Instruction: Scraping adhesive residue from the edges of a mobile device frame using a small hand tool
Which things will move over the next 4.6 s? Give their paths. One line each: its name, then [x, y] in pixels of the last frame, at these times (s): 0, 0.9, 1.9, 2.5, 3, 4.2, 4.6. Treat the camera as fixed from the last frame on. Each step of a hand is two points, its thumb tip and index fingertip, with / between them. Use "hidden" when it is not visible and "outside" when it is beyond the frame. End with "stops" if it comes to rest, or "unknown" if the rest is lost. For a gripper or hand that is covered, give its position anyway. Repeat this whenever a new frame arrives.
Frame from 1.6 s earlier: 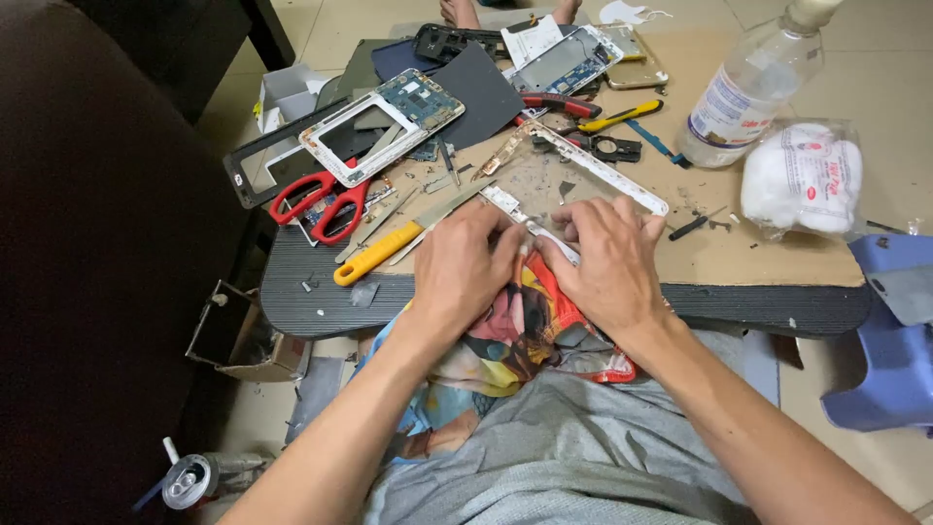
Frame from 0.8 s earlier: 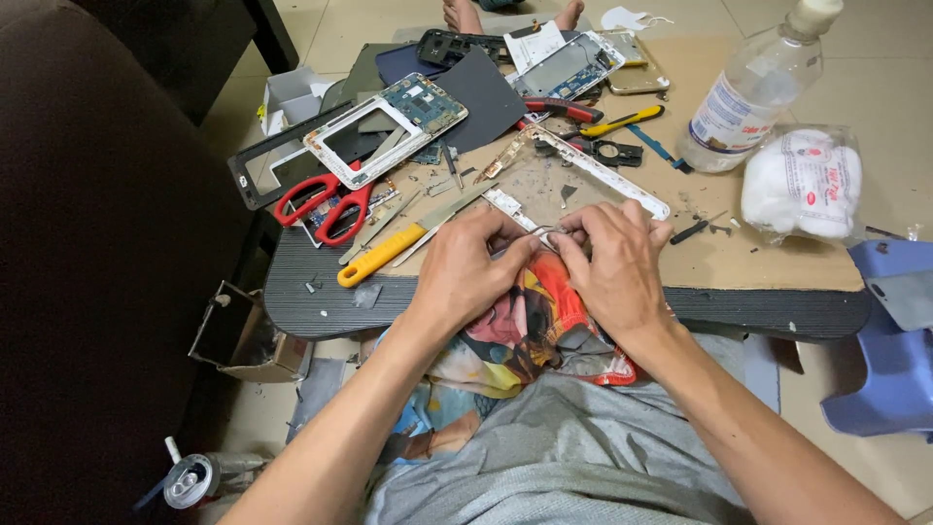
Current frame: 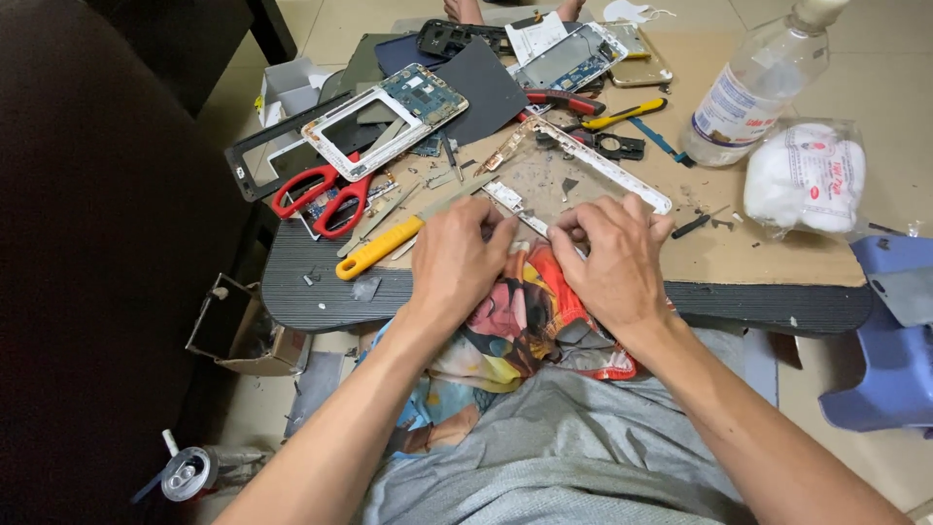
left hand: [513, 226]/[496, 236] [514, 228]/[506, 233] [509, 221]/[495, 231] [506, 227]/[494, 230] [510, 225]/[497, 236] [523, 238]/[510, 243] [527, 248]/[510, 253]

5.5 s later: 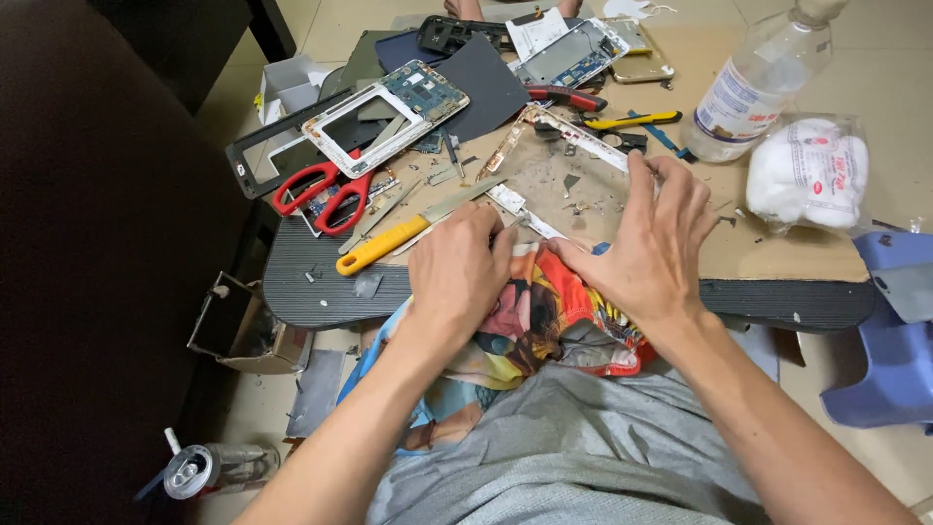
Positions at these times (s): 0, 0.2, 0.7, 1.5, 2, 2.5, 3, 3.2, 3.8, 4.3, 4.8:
small metal scraper blade: [519, 220] [519, 222] [515, 220] hidden hidden [524, 216] [537, 232] [527, 227] [538, 230] [541, 234] [517, 216]
left hand: [507, 233]/[492, 239] [510, 234]/[495, 241] [503, 231]/[488, 239] [508, 224]/[489, 229] [521, 232]/[516, 233] [509, 222]/[493, 246] [528, 240]/[524, 252] [521, 239]/[515, 248] [529, 242]/[519, 247] [533, 242]/[526, 249] [511, 226]/[496, 233]
right hand: [559, 241]/[632, 153] [554, 235]/[633, 149] [549, 234]/[633, 151] [545, 230]/[628, 150] [546, 228]/[629, 147] [557, 236]/[609, 163] [548, 226]/[555, 222] [553, 226]/[554, 223] [553, 223]/[553, 220] [550, 225]/[553, 222] [544, 230]/[560, 229]

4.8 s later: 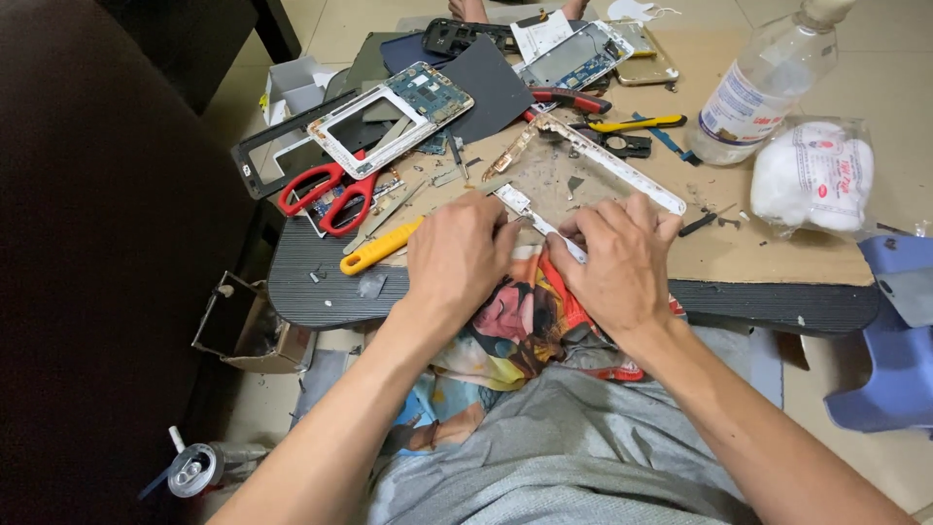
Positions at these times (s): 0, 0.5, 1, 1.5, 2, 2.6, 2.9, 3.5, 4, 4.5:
left hand: [514, 227]/[499, 233] [511, 250]/[498, 227] [509, 228]/[500, 232] [517, 265]/[501, 235] [517, 241]/[508, 244] [515, 237]/[500, 243] [519, 230]/[500, 238] [515, 230]/[495, 241] [526, 241]/[513, 248] [524, 243]/[507, 251]

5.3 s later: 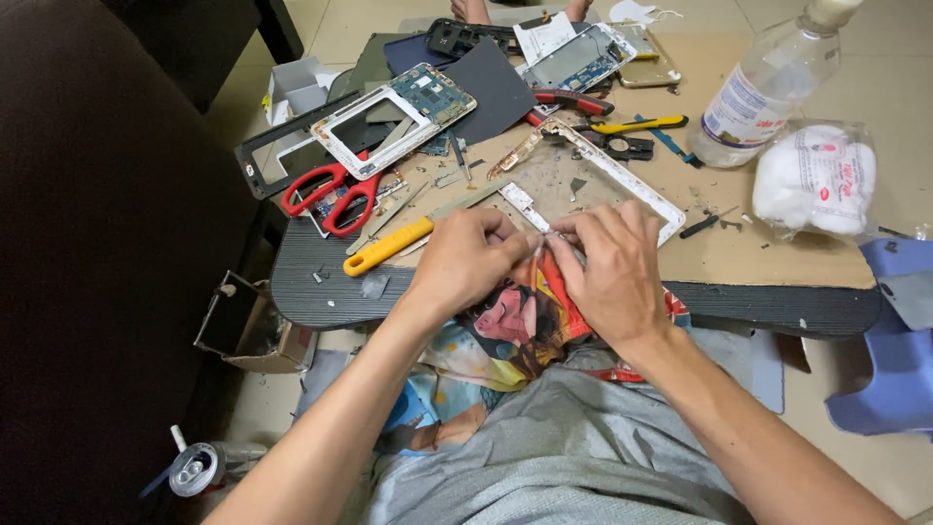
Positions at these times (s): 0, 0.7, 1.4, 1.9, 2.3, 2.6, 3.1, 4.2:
small metal scraper blade: [538, 238] [535, 239] hidden hidden hidden [521, 224] hidden [535, 227]
left hand: [527, 244]/[522, 254] [526, 247]/[517, 253] [533, 246]/[516, 255] [521, 242]/[510, 251] [522, 241]/[507, 249] [516, 233]/[500, 243] [531, 242]/[511, 251] [528, 236]/[515, 248]
right hand: [549, 232]/[557, 230] [542, 237]/[557, 234] [556, 246]/[571, 244] stops

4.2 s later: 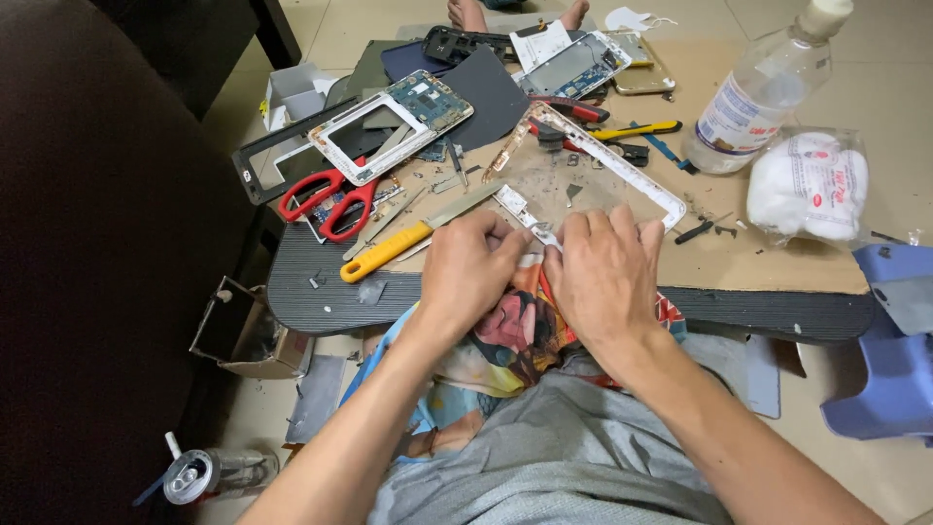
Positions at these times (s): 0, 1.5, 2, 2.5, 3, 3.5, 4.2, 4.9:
left hand: [525, 237]/[512, 249] [528, 253]/[518, 255] [526, 254]/[518, 256] [531, 258]/[521, 260] [511, 230]/[498, 243] [512, 229]/[498, 243] [512, 227]/[503, 236] [503, 224]/[496, 231]
right hand: [552, 240]/[566, 244] [563, 241]/[554, 231] [564, 242]/[551, 234] [561, 244]/[546, 235] [552, 235]/[561, 233] [552, 240]/[564, 238] [551, 241]/[564, 240] [546, 243]/[561, 246]

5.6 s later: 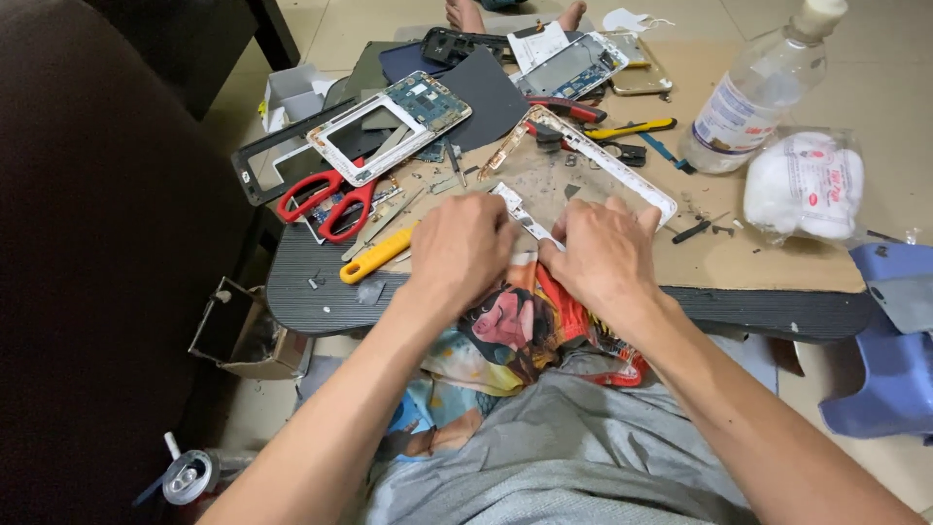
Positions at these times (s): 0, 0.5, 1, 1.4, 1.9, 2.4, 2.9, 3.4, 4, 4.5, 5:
white rectangular device frame: [577, 191] [578, 189] [579, 185] [575, 201] [572, 201] [544, 184] stops
left hand: [512, 226]/[500, 233] [520, 237]/[510, 246] [517, 228]/[507, 238] [519, 227]/[504, 240] [519, 226]/[505, 239] [507, 226]/[494, 238] [522, 235]/[510, 244] [520, 229]/[503, 238] [529, 236]/[511, 244] [507, 218]/[495, 226] [509, 224]/[489, 233]
right hand: [546, 241]/[563, 242] [548, 241]/[563, 239] [549, 240]/[563, 238] [543, 240]/[560, 241] [592, 251]/[666, 202] [568, 254]/[585, 254] [567, 245]/[577, 254] stops

